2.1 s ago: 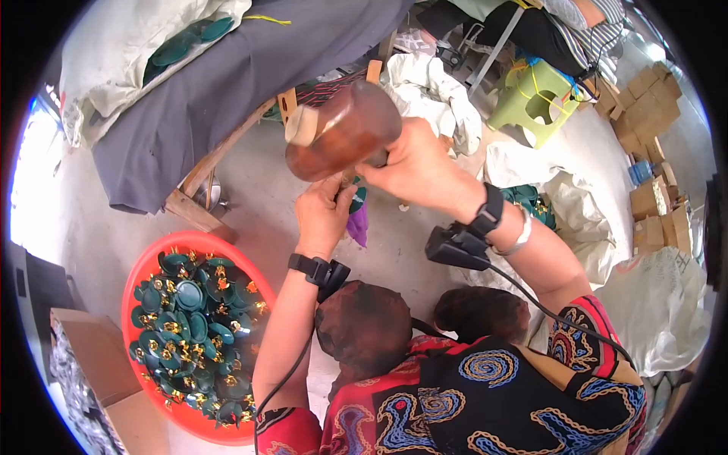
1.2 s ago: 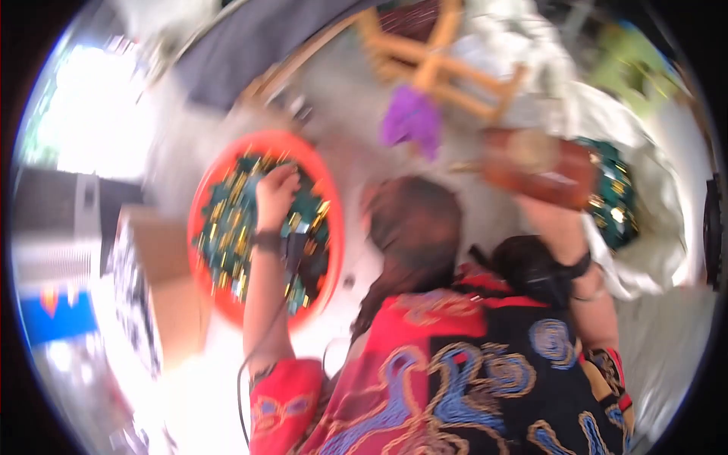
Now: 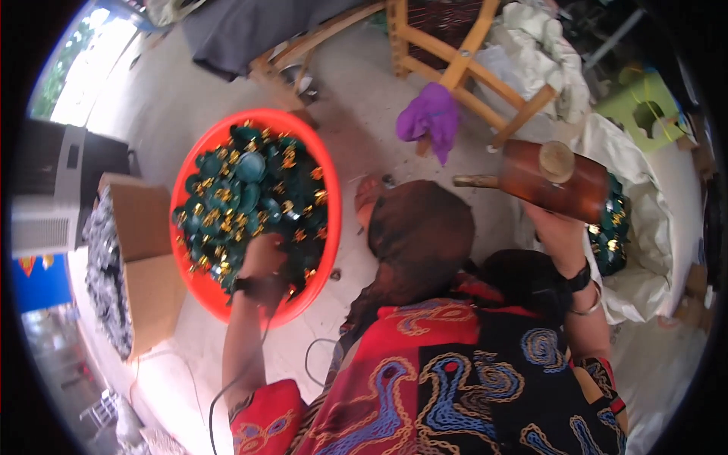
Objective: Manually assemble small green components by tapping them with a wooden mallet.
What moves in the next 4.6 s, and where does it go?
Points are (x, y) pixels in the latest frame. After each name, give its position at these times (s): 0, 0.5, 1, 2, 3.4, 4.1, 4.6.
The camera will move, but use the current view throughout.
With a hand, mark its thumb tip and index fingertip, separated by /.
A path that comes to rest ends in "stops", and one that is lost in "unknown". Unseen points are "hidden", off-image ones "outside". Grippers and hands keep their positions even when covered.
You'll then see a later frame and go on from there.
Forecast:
wooden mallet: (553, 183) (593, 134) (496, 38) (512, 2) (502, 179) (509, 174) (537, 158)
wooden stick: (479, 181) (504, 121) (461, 75) (452, 71) hidden hidden (491, 188)
green disc with gold ornament: hidden (438, 99) (442, 101) (454, 101) hidden hidden hidden
left hand: (281, 254)/(283, 243) (419, 108)/(436, 93) (428, 122)/(443, 110) (450, 94)/(447, 86) (293, 202)/(288, 199) (302, 251)/(298, 246) (300, 198)/(300, 195)
right hand: (525, 196)/(536, 174) (545, 141)/(557, 122) (495, 70)/(489, 50) (510, 43)/(525, 46) (501, 204)/(509, 170) (508, 198)/(511, 168) (518, 181)/(528, 154)

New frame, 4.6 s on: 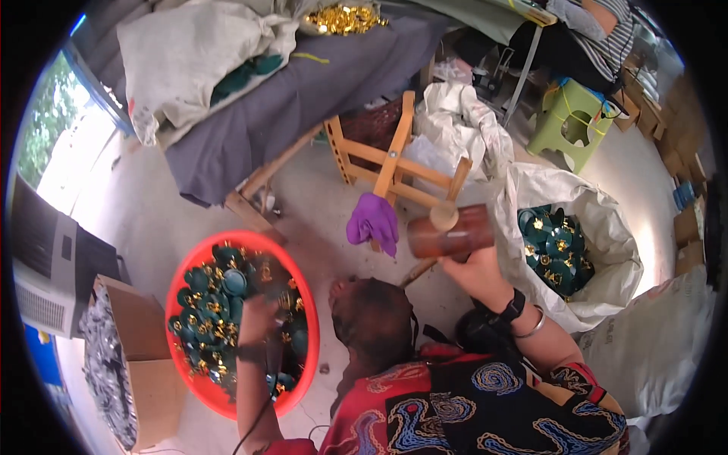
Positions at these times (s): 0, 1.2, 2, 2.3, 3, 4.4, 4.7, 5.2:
wooden mallet: (450, 233) (366, 153) (353, 158) (445, 230) (456, 264) (438, 244) (440, 242) (446, 232)
wooden stick: (419, 271) (366, 194) (363, 196) hidden hidden hidden (408, 274) (406, 262)
green disc with gold ornament: hidden (377, 212) (376, 211) (375, 195) hidden hidden hidden hidden
left hand: (277, 311)/(277, 309) (376, 204)/(373, 194) (374, 206)/(370, 195) (373, 196)/(371, 182) (261, 274)/(258, 266) (249, 361)/(241, 356) (247, 354)/(246, 353) (264, 280)/(261, 280)
right hand: (440, 257)/(441, 233) (381, 173)/(379, 159) (369, 182)/(368, 168) (423, 248)/(427, 219) (458, 280)/(466, 252) (428, 266)/(421, 250) (436, 264)/(432, 246) (438, 254)/(436, 234)

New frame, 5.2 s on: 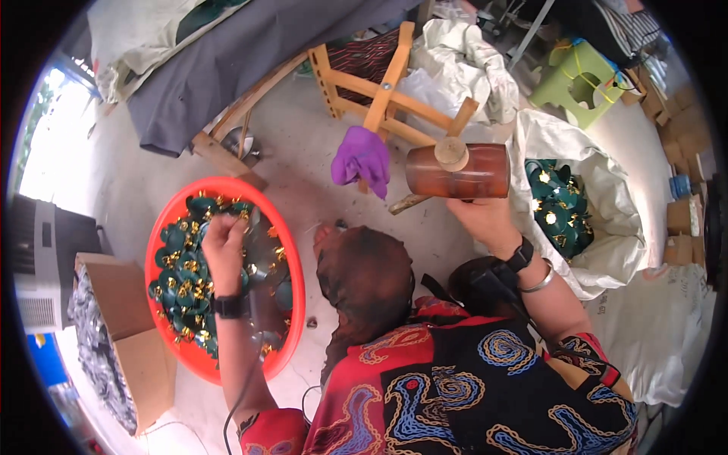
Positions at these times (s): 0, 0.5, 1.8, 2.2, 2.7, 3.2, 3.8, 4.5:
wooden mallet: (457, 172) (489, 85) (350, 69) (437, 184) (426, 199) (444, 153) (408, 116) (426, 118)
wooden stick: (408, 202) (406, 125) (361, 117) hidden hidden hidden (392, 181) (404, 174)
green disc with gold ornament: (233, 216) (362, 138) (370, 142) (367, 117) hidden hidden hidden hidden
left hand: (242, 224)/(239, 225) (366, 141)/(357, 118) (366, 136)/(363, 124) (369, 114)/(370, 98) (371, 132)/(372, 116) (438, 228)/(447, 200) (424, 177)/(425, 174) (433, 179)/(430, 179)
right hand: (446, 196)/(446, 173) (445, 112)/(451, 86) (376, 100)/(382, 83) (431, 199)/(435, 167) (435, 213)/(439, 188) (446, 199)/(458, 151) (516, 166)/(511, 162) unknown

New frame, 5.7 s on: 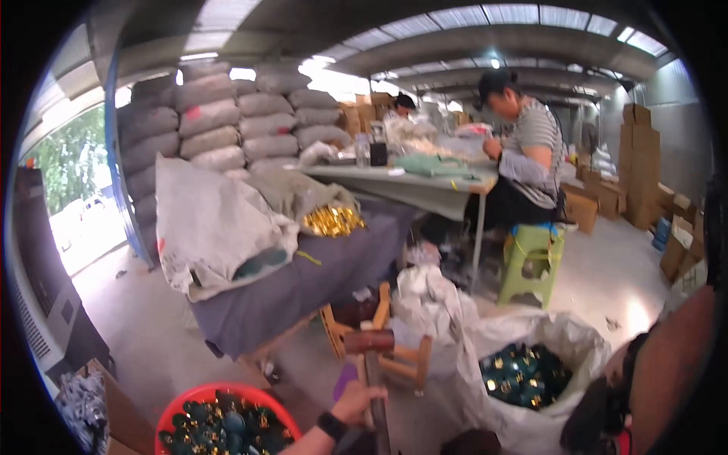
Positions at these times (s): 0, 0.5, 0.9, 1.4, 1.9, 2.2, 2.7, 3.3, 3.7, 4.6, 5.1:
wooden mallet: (371, 354) (377, 358) (371, 363) (365, 363) (366, 360) (364, 366) (369, 360) (368, 362) (362, 360) (423, 341) (445, 360)
wooden stick: (365, 392) (368, 395) (363, 397) (359, 395) (361, 392) (359, 399) (358, 394) (360, 399) (357, 403) (373, 388) (421, 374)
left hand: (382, 393)/(380, 390) (388, 394)/(387, 391) (382, 396)/(382, 394) (380, 396)/(379, 394) (380, 394)/(380, 392) (379, 399)/(379, 397) (375, 392)/(378, 392) (375, 394)/(377, 394) (374, 394)/(375, 393) (389, 380)/(395, 383) (418, 388)/(417, 380)
right hand: (623, 281)/(651, 207) (534, 186)/(536, 168) (435, 423)/(429, 408) (454, 417)/(454, 405) (454, 418)/(454, 408) (454, 420)/(454, 410) (495, 385)/(493, 379) (520, 395)/(517, 373) (543, 386)/(549, 368) (403, 366)/(406, 358) (415, 379)/(418, 363)

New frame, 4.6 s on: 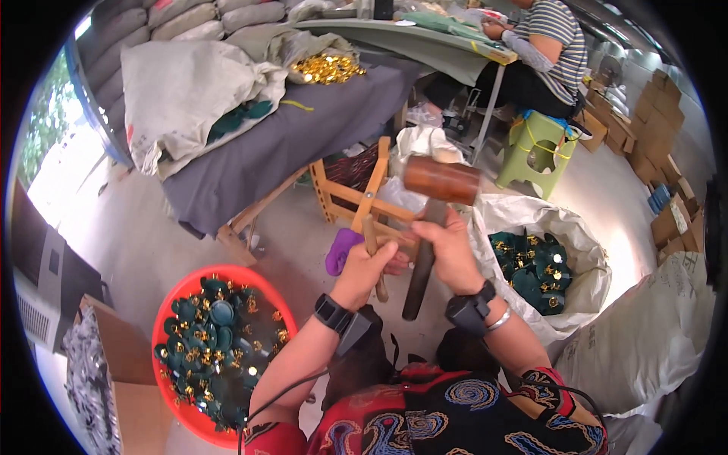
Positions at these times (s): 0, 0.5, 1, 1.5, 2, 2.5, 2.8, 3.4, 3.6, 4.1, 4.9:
wooden mallet: (438, 198) (466, 225) (453, 223) (448, 226) (459, 223) (439, 177) (390, 177) (377, 184) (374, 180) (346, 180) (379, 109)
wooden stick: (374, 255) (432, 240) (390, 255) (387, 263) (398, 255) (378, 211) (354, 215) (344, 216) (342, 214) (342, 216) (358, 204)
green disc with gold ornament: hidden hidden hidden hidden (250, 315) (349, 240) (351, 239) (345, 239) (344, 240) (351, 239) (358, 232)
left hand: (394, 245)/(400, 249) (426, 257)/(424, 248) (289, 306)/(274, 286) (232, 411)/(222, 409) (249, 326)/(243, 315) (347, 258)/(358, 244) (349, 261)/(359, 240) (342, 258)/(352, 239) (341, 258)/(352, 239) (350, 229)/(347, 220) (356, 220)/(353, 217)
right hand: (414, 228)/(417, 218) (427, 246)/(432, 225) (419, 243)/(425, 223) (417, 250)/(420, 231) (425, 247)/(433, 228) (400, 204)/(402, 192) (370, 204)/(374, 187) (364, 207)/(363, 191) (358, 207)/(356, 191) (343, 209)/(342, 184) (396, 151)/(380, 138)

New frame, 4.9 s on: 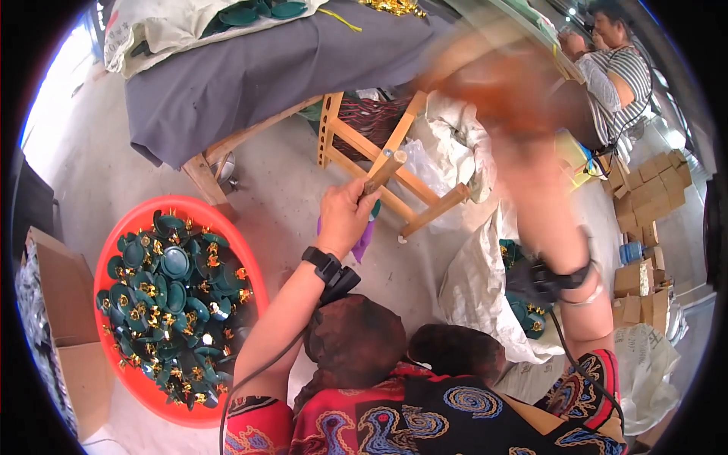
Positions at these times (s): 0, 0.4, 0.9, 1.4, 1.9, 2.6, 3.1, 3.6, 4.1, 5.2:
wooden mallet: (500, 85) (371, 144) (445, 286) (490, 282) (472, 263) (492, 252) (508, 191) (406, 149) (525, 100) (480, 310)
wooden stick: (383, 173) (365, 193) (396, 231) (427, 271) (404, 274) (422, 263) (419, 210) (370, 192) (378, 183) hidden
green disc with gold ornament: (374, 208) (365, 214) (368, 189) hidden hidden hidden hidden hidden hidden hidden
green disc with gold ornament: hidden hidden hidden hidden hidden (196, 290) (360, 211) (362, 213) (366, 215) hidden
left hand: (376, 193)/(372, 187) (364, 205)/(362, 198) (361, 188)/(364, 174) (239, 207)/(238, 192) (198, 325)/(189, 320) (206, 299)/(198, 297) (347, 212)/(360, 194) (361, 211)/(360, 185) (364, 209)/(361, 197) (384, 171)/(381, 138)
right hand: (496, 147)/(488, 122) (383, 179)/(392, 171) (440, 298)/(464, 265) (455, 298)/(469, 273) (435, 276)/(445, 256) (456, 267)/(465, 253) (459, 213)/(478, 184) (397, 181)/(394, 163) (489, 157)/(498, 152) (439, 326)/(466, 299)

